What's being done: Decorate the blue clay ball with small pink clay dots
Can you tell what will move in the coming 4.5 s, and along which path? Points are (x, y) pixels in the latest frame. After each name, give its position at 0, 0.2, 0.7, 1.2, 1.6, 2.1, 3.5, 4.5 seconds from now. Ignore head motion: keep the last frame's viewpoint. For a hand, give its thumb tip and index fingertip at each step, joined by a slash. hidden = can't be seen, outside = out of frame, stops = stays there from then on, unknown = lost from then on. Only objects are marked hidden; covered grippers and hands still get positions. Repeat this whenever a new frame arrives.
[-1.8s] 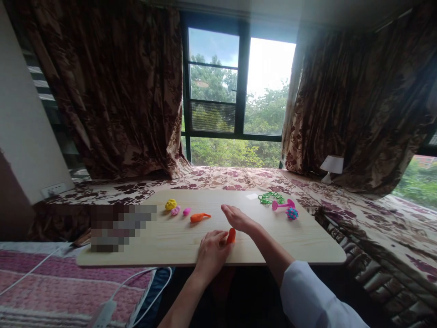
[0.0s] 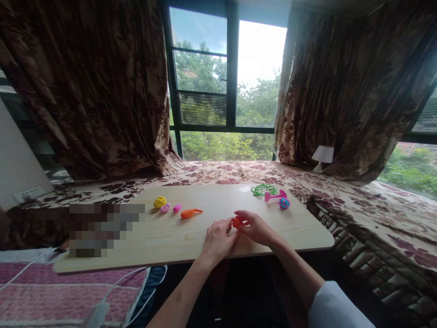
orange clay piece: (236, 222) (237, 228) (235, 234) (235, 237) (234, 238) (233, 233) (234, 221) (223, 230)
left hand: (238, 231)/(237, 221) (235, 232)/(235, 228) (222, 233)/(224, 221) (217, 228)/(219, 219) (215, 228)/(219, 219) (216, 228)/(219, 220) (217, 228)/(219, 220) (226, 238)/(228, 226)
right hand: (239, 226)/(233, 215) (248, 226)/(237, 213) (243, 251)/(235, 230) (236, 260)/(236, 234) (235, 269)/(237, 238) (234, 260)/(237, 231) (231, 237)/(235, 218) (227, 225)/(224, 225)

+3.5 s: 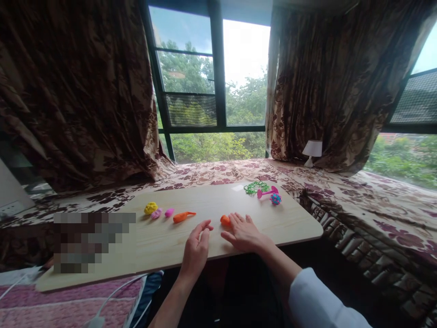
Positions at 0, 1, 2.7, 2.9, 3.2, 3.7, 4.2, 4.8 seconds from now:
orange clay piece: (226, 220) (214, 230) (209, 235) (208, 232) (207, 230) (213, 228) (213, 228) (212, 233)
left hand: (208, 229)/(211, 221) (218, 237)/(220, 226) (211, 237)/(213, 233) (211, 235)/(213, 229) (210, 232)/(217, 225) (215, 233)/(222, 234) (217, 234)/(224, 231) (213, 240)/(218, 231)
right hand: (223, 236)/(228, 217) (218, 225)/(215, 225) (214, 235)/(210, 237) (216, 234)/(210, 236) (216, 228)/(211, 225) (217, 228)/(212, 233) (215, 228)/(211, 229) (216, 234)/(212, 227)

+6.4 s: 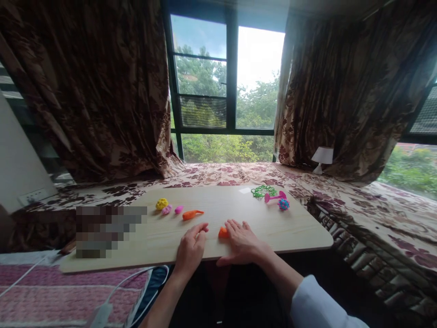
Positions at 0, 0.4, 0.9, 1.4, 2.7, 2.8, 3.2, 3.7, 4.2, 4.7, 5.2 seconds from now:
orange clay piece: (224, 233) (224, 235) (224, 236) (224, 238) (228, 240) (229, 245) (228, 238) (231, 239) (228, 224) (223, 233) (222, 230)
left hand: (203, 231)/(208, 224) (204, 231)/(209, 225) (205, 232)/(210, 226) (217, 235)/(221, 225) (227, 240)/(230, 241) (228, 249)/(234, 241) (227, 235)/(229, 239) (229, 238)/(232, 239) (225, 229)/(230, 222) (222, 236)/(225, 230) (223, 236)/(225, 232)
right hand: (220, 269)/(225, 224) (224, 280)/(227, 230) (225, 287)/(227, 232) (228, 294)/(227, 235) (227, 278)/(230, 228) (232, 291)/(233, 236) (225, 269)/(230, 224) (232, 274)/(232, 227) (240, 230)/(235, 224) (229, 237)/(224, 232) (225, 238)/(224, 236)

